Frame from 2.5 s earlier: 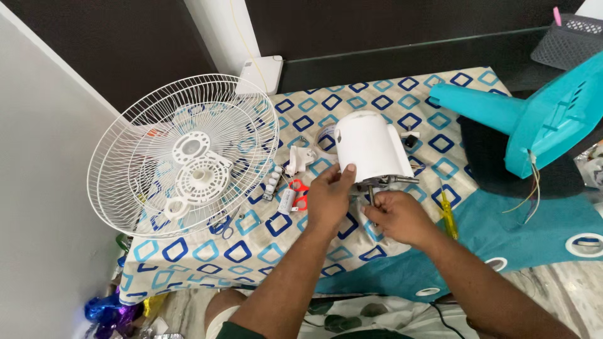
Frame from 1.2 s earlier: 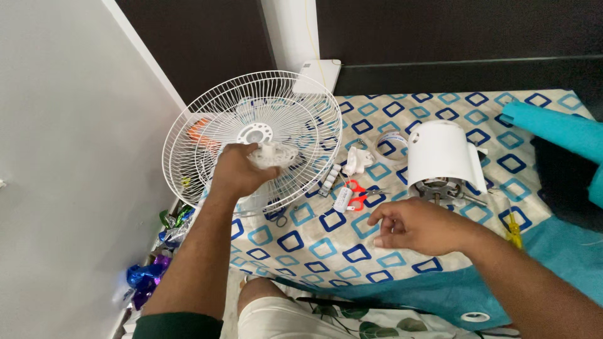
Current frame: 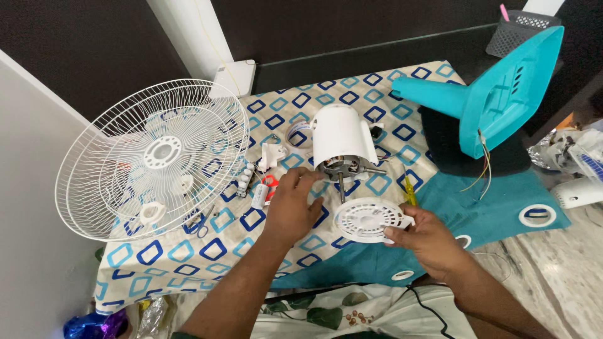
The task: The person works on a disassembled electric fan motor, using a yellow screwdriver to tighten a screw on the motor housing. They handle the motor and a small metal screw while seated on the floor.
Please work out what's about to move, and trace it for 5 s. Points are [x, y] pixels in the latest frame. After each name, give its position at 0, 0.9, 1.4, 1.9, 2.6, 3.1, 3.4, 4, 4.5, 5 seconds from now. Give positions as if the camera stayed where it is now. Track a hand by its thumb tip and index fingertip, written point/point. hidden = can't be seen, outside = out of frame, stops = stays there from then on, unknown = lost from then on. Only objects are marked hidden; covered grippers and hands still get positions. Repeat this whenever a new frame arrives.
fan motor in white housing: [342, 142] [342, 142] [342, 139] [341, 131] [330, 150] [332, 139] [341, 138] [340, 140] [342, 143] [347, 144]
round white slotted motor cover: [369, 219] [344, 191] [347, 178] [342, 161] [325, 159] [341, 152] [341, 142] [340, 138] [340, 139] [346, 132]
left hand: [321, 201]/[319, 175] [331, 214]/[309, 155] [335, 196]/[325, 138] [337, 173]/[319, 137] [326, 168]/[328, 164] [342, 166]/[301, 127] [323, 130]/[314, 106] [313, 131]/[313, 119] [304, 131]/[301, 113] [307, 129]/[315, 108]
right hand: [385, 230]/[381, 218] [360, 199]/[368, 195] [361, 181]/[385, 154] [357, 163]/[365, 141] [340, 156]/[352, 126] [358, 140]/[365, 118] [352, 129]/[352, 115] [356, 132]/[364, 93] [371, 121]/[367, 113] [377, 115]/[364, 101]

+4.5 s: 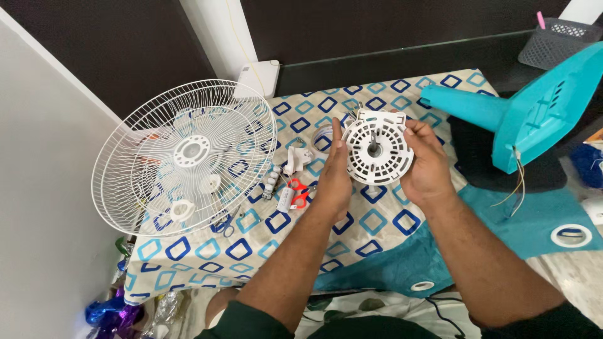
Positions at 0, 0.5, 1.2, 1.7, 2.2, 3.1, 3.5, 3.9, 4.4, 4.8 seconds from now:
left hand: [341, 140]/[337, 121] [344, 139]/[352, 116] [340, 140]/[352, 119] [344, 137]/[352, 118] [351, 149]/[353, 121] [343, 141]/[351, 121] [348, 142]/[354, 115] [346, 143]/[346, 116] [347, 141]/[358, 119] [348, 140]/[359, 118]
right hand: [408, 132]/[404, 124] [417, 128]/[402, 112] [412, 130]/[404, 117] [409, 131]/[400, 107] [400, 139]/[401, 110] [388, 146]/[385, 157] [387, 149]/[387, 155] [404, 141]/[394, 114] [407, 135]/[396, 129] [400, 139]/[399, 117]

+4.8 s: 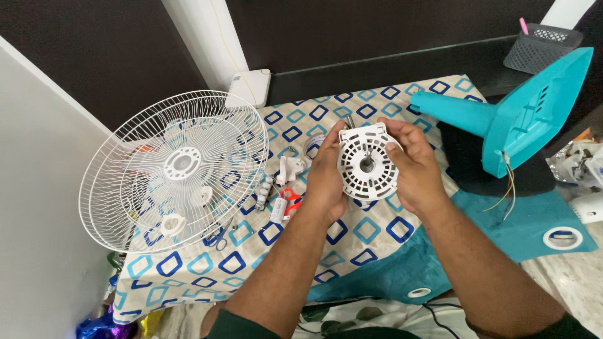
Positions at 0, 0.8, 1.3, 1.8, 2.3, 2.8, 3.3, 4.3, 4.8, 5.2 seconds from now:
round white slotted motor cover: [368, 164] [370, 161] [371, 158] [377, 150] [381, 149] [384, 143] [383, 142] [367, 136] stops
left hand: [336, 147]/[347, 124] [339, 141]/[349, 127] [341, 137]/[352, 124] [389, 193]/[345, 128] [395, 199]/[341, 122] [395, 195]/[340, 125] [391, 196]/[344, 125] [388, 185]/[346, 131] [389, 194]/[324, 124] [386, 185]/[325, 123]
right hand: [388, 144]/[386, 123] [387, 143]/[381, 120] [390, 139]/[383, 116] [403, 135]/[404, 128] [402, 139]/[399, 125] [412, 119]/[403, 115] [405, 123]/[405, 119] [371, 171]/[363, 147] [365, 181]/[378, 131] [367, 181]/[391, 141]

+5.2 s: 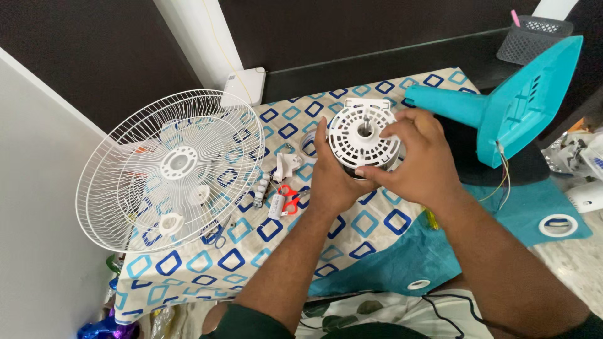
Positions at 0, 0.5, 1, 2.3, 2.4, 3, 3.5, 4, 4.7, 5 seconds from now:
fan motor in white housing: [363, 154] [369, 154] [372, 155] [380, 156] [380, 167] [375, 166] [375, 166] [371, 159] [376, 160] [376, 162]
round white slotted motor cover: [365, 134] [372, 138] [375, 145] [381, 149] [380, 144] [377, 137] [377, 135] [376, 124] [379, 127] [381, 132]
left hand: [383, 179]/[321, 119] [389, 189]/[336, 123] [392, 189]/[345, 122] [357, 156]/[358, 120] [357, 151]/[356, 120] [389, 173]/[359, 130] [386, 165]/[343, 107] [384, 162]/[346, 106] [389, 166]/[345, 108] [392, 167]/[355, 115]
right hand: [364, 175]/[387, 135] [402, 124]/[396, 108] [392, 126]/[402, 122] [406, 140]/[404, 112] [404, 139]/[398, 114] [398, 164]/[394, 121] [388, 164]/[391, 131] [391, 155]/[392, 125] [393, 159]/[400, 113] [392, 169]/[394, 125]

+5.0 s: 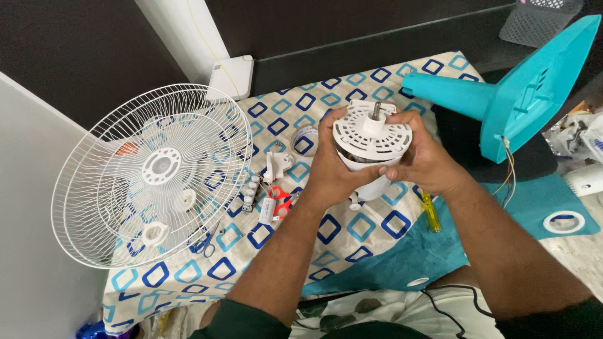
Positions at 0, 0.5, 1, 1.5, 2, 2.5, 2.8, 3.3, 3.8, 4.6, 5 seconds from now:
fan motor in white housing: [368, 164] [369, 167] [367, 168] [365, 170] [365, 170] [365, 170] [364, 174] [361, 171] [366, 177] [366, 189] [369, 190]
round white slotted motor cover: [373, 130] [377, 133] [373, 136] [371, 143] [371, 142] [368, 150] [367, 159] [363, 160] [368, 176] [368, 192] [370, 195]
left hand: [386, 169]/[345, 112] [387, 175]/[351, 125] [355, 151]/[351, 119] [340, 134]/[350, 118] [345, 123]/[355, 111] [349, 122]/[360, 122] [345, 129]/[357, 127] [341, 128]/[352, 125] [347, 145]/[354, 134] [350, 154]/[354, 152] [337, 161]/[359, 149]
right hand: [386, 172]/[387, 121] [396, 145]/[396, 123] [385, 158]/[387, 126] [383, 162]/[386, 119] [387, 159]/[397, 111] [389, 159]/[398, 116] [390, 158]/[386, 126] [375, 171]/[395, 110] [390, 137]/[378, 135] [375, 153]/[374, 150] [382, 157]/[372, 146]

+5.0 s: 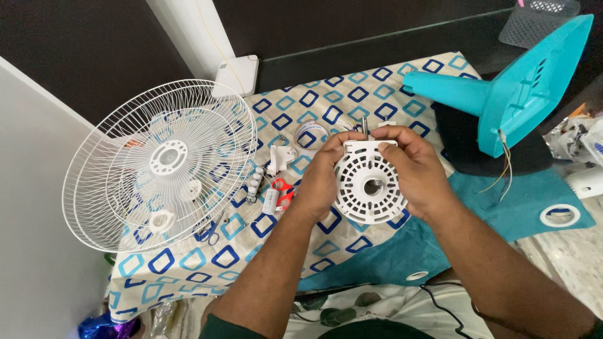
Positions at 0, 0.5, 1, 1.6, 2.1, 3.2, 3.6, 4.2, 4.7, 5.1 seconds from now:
round white slotted motor cover: [371, 184] [371, 187] [369, 191] [375, 188] [380, 192] [377, 190] [380, 189] [376, 189] [376, 182] [363, 188]
left hand: [341, 150]/[362, 139] [352, 152]/[362, 151] [351, 160]/[356, 143] [367, 163]/[368, 137] [377, 177]/[370, 142] [356, 146]/[367, 150] [356, 142]/[369, 147] [351, 140]/[365, 145] [359, 142]/[372, 136] [372, 155]/[370, 159]
right hand: [383, 148]/[374, 138] [372, 154]/[373, 154] [371, 155]/[371, 156] [368, 154]/[365, 160] [368, 157]/[366, 165] [370, 150]/[374, 147] [366, 152]/[368, 161] [363, 153]/[377, 168] [399, 158]/[376, 131] [376, 158]/[359, 137]

